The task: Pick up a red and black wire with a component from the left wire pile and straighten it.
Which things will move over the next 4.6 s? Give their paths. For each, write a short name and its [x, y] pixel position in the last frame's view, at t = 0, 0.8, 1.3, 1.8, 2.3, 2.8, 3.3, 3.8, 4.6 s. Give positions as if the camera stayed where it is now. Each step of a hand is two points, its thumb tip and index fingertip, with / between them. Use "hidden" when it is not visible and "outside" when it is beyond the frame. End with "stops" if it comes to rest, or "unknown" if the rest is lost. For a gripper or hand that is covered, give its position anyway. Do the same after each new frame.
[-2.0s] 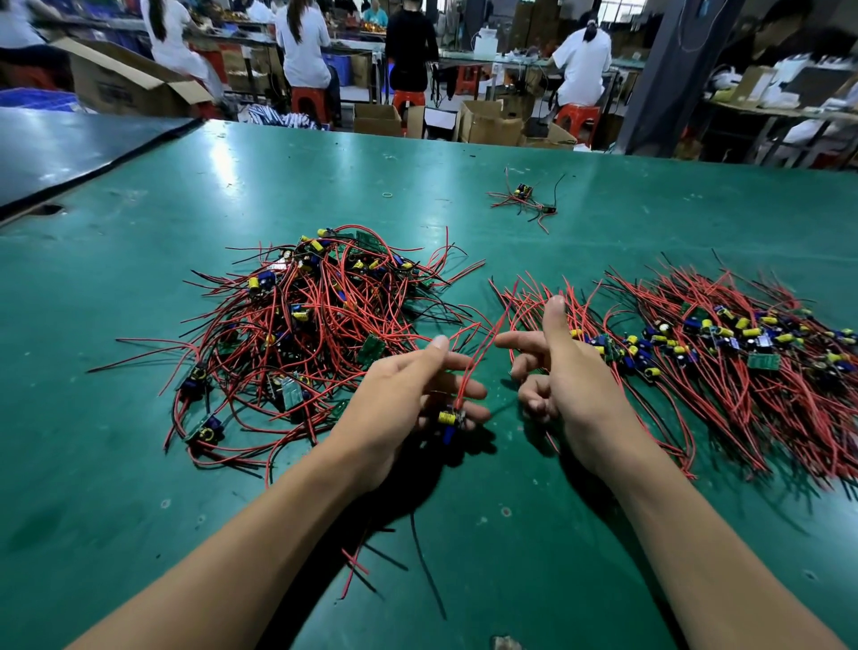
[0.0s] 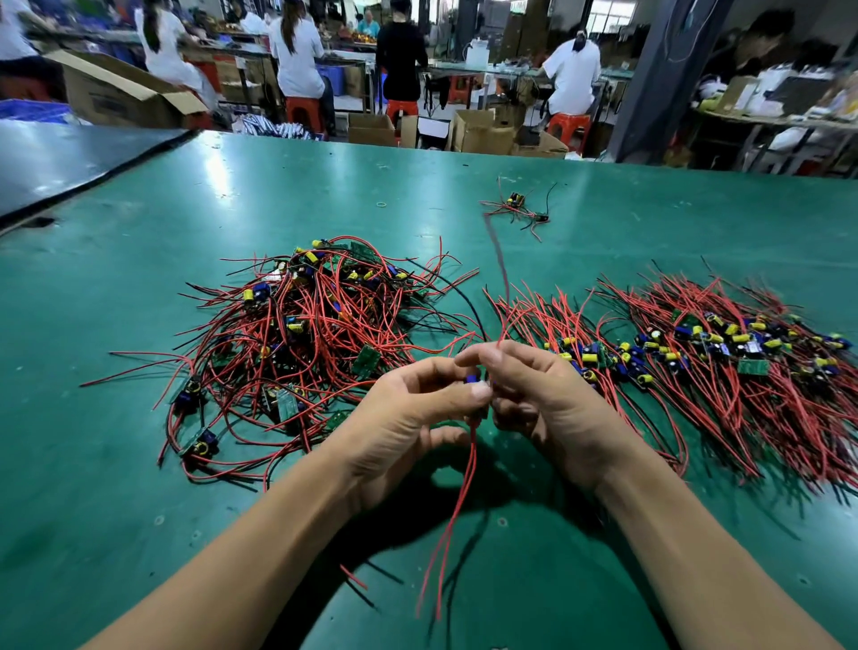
red and black wire with small circuit board: [475, 391] [473, 412] [467, 431] [452, 450] [443, 447] [456, 452] [454, 451] [454, 439] [454, 419]
left hand: [485, 395]/[492, 383] [495, 414]/[491, 403] [476, 404]/[470, 420] [480, 405]/[488, 407] [481, 389]/[489, 406] [485, 394]/[481, 412] [473, 393]/[470, 415] [486, 406]/[481, 424] [384, 315]/[451, 342]
right hand: [478, 358]/[462, 364] [488, 352]/[494, 364] [464, 366]/[456, 390] [512, 322]/[495, 349] [475, 344]/[467, 355] [525, 316]/[508, 341] [463, 360]/[450, 386] [529, 317]/[515, 360] [513, 318]/[491, 357]

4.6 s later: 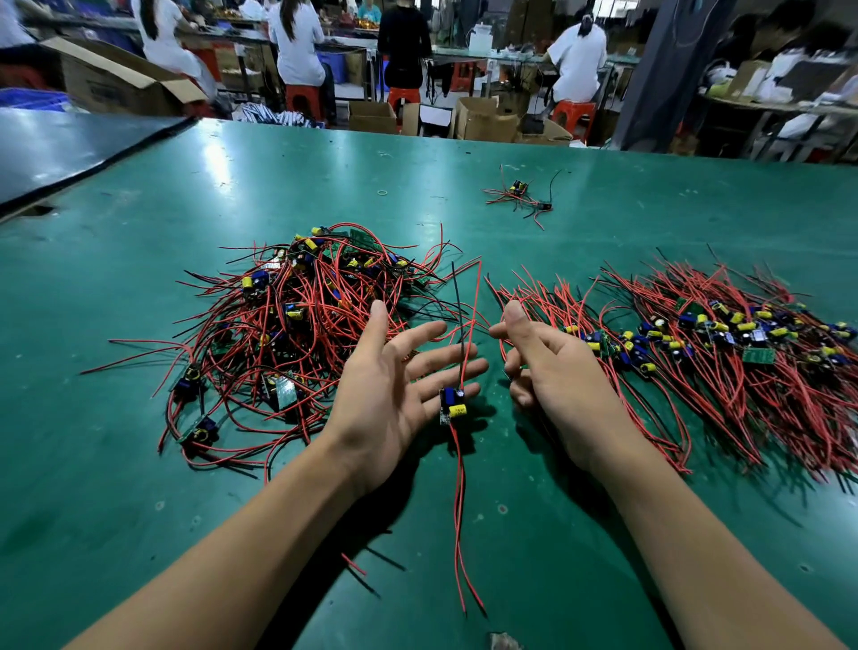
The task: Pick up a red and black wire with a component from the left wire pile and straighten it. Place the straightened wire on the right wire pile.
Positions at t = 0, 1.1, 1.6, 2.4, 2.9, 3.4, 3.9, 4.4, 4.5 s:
red and black wire with small circuit board: [453, 405] [571, 347] hidden hidden hidden hidden hidden hidden hidden
red and black wire with small circuit board: hidden hidden hidden [462, 381] [522, 319] [482, 399] [487, 395] [495, 387] [494, 385]
left hand: [383, 300]/[451, 328] [484, 403]/[483, 395] [407, 389]/[424, 355] [467, 380]/[479, 345] [482, 394]/[488, 389] [473, 351]/[483, 359] [454, 348]/[456, 358] [462, 352]/[458, 348] [464, 355]/[462, 344]
right hand: [513, 303]/[491, 344] [534, 328]/[552, 312] [489, 368]/[500, 354] [474, 394]/[445, 357] [523, 317]/[488, 307] [472, 375]/[452, 385] [460, 372]/[459, 362] [473, 350]/[458, 348] [473, 352]/[457, 342]

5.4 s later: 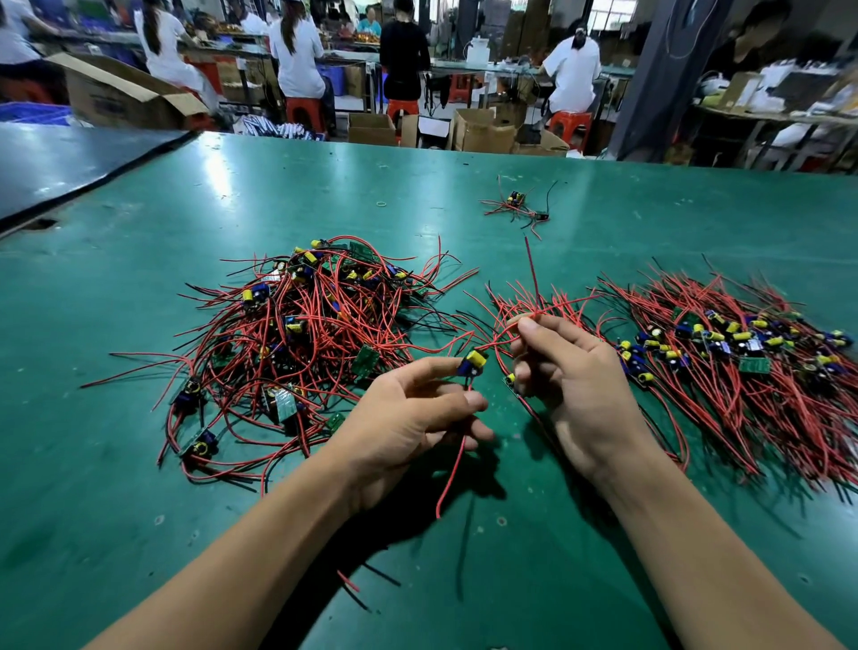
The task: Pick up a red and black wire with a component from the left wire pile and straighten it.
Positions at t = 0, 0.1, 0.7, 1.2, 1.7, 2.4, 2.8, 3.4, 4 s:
red and black wire with small circuit board: [472, 365] [487, 376] [473, 420] [468, 438] [461, 436] [463, 441] [458, 442] [459, 448] [451, 446]
left hand: [484, 409]/[477, 377] [489, 418]/[490, 390] [480, 393]/[490, 402] [487, 408]/[488, 419] [477, 397]/[486, 423] [484, 406]/[499, 419] [475, 396]/[476, 420] stops
right hand: [516, 324]/[519, 329] [521, 322]/[525, 324] [485, 349]/[492, 351] [479, 349]/[474, 368] [452, 373]/[438, 385] [507, 332]/[482, 360] [461, 366]/[450, 405] [533, 318]/[526, 360] [542, 306]/[505, 336]

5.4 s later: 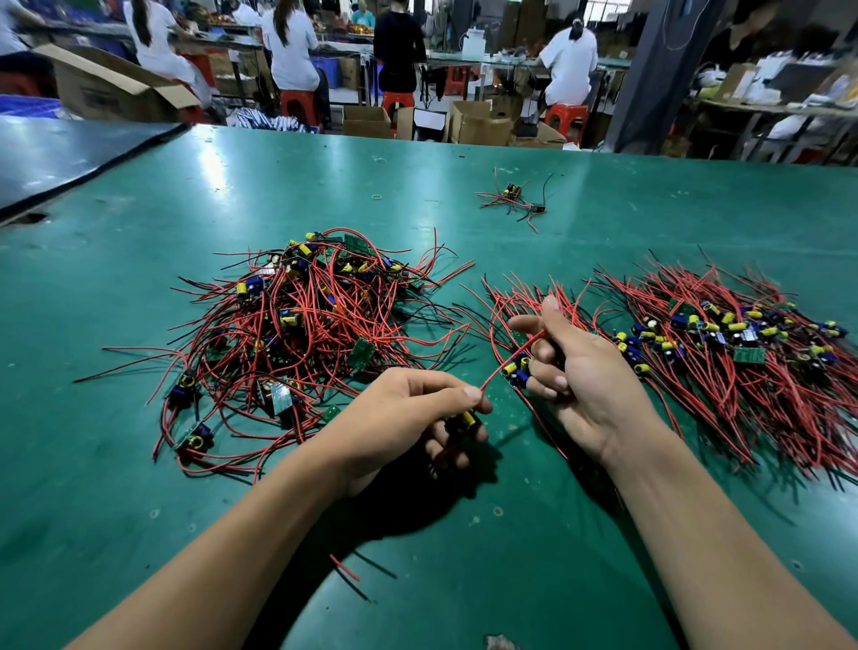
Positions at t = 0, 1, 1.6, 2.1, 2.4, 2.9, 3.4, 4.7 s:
red and black wire with small circuit board: [463, 425] [436, 323] [465, 384] [469, 411] [465, 410] [457, 418] [469, 440] [459, 432]
left hand: [477, 394]/[487, 410] [435, 337]/[436, 309] [467, 358]/[476, 366] [467, 397]/[475, 390] [461, 391]/[474, 397] [466, 398]/[473, 409] [495, 404]/[487, 424] [479, 403]/[486, 420]
right hand: [548, 294]/[510, 322] [481, 320]/[456, 350] [470, 347]/[481, 371] [455, 367]/[447, 366] [452, 362]/[460, 373] [460, 347]/[456, 372] [511, 314]/[505, 350] [518, 310]/[500, 350]

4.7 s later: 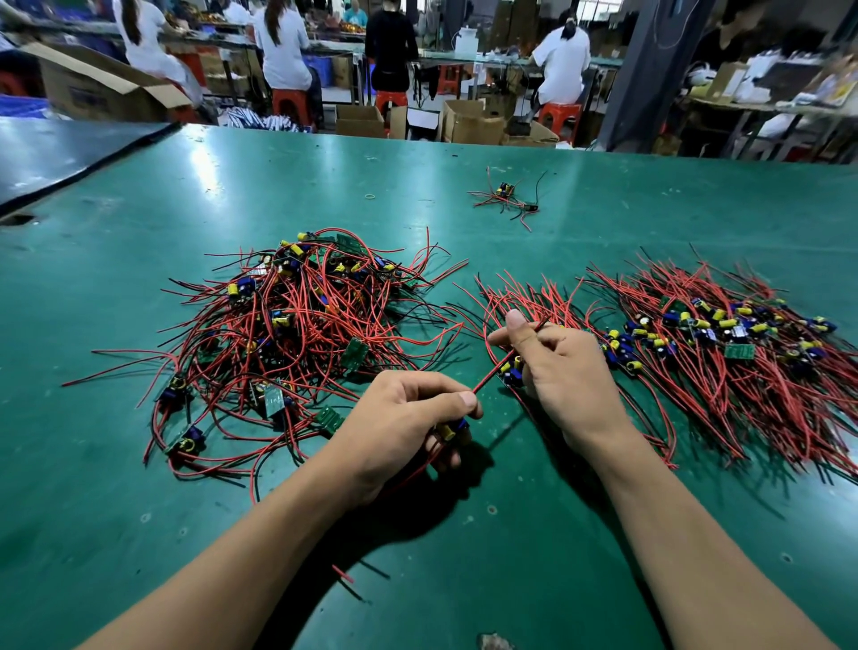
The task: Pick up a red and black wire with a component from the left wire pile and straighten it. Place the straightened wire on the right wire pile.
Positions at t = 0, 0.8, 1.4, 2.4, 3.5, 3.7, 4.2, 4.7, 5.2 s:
red and black wire with small circuit board: [452, 430] [440, 419] [448, 428] [463, 360] hidden hidden hidden hidden hidden
red and black wire with small circuit board: [353, 354] [353, 354] [353, 354] [353, 354] [368, 353] [380, 350] [453, 368] [467, 416] [449, 414]
left hand: [472, 401]/[478, 418] [458, 387]/[463, 403] [472, 402]/[473, 419] [387, 313]/[454, 348] [378, 357]/[380, 328] [396, 343]/[380, 319] [440, 356]/[436, 349] [473, 400]/[460, 387] [464, 387]/[458, 376]
right hand: [510, 308]/[492, 349] [450, 343]/[427, 370] [522, 301]/[502, 331] [438, 359]/[456, 334] [445, 385]/[452, 385] [463, 370]/[470, 375] [462, 345]/[446, 335] [456, 354]/[454, 358] [461, 351]/[467, 353]

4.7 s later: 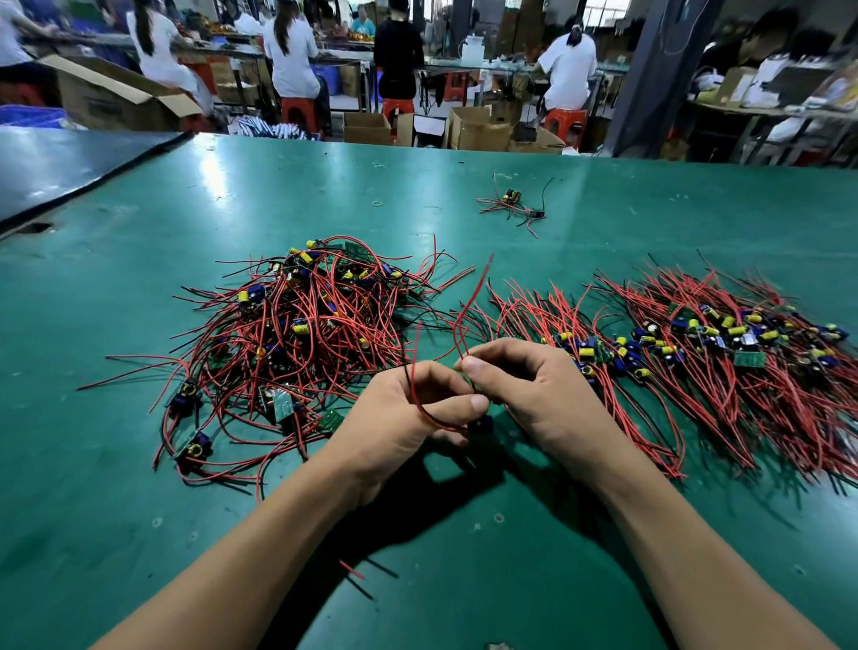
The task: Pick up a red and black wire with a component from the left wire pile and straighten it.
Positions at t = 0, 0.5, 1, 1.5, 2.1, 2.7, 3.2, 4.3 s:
red and black wire with small circuit board: [476, 425] [457, 422] [452, 431] [448, 435] [457, 446] [452, 453] [438, 445] [438, 443]
left hand: [482, 408]/[468, 395] [473, 396]/[466, 384] [473, 392]/[479, 406] [479, 404]/[491, 409] [493, 408]/[491, 424] [476, 400]/[483, 417] [463, 388]/[470, 407] [464, 398]/[471, 415]
right hand: [464, 362]/[462, 367] [469, 359]/[475, 361] [456, 370]/[466, 387] [451, 373]/[472, 381] [493, 329]/[480, 357] [476, 338]/[461, 380] [471, 343]/[461, 374] [490, 331]/[472, 366]

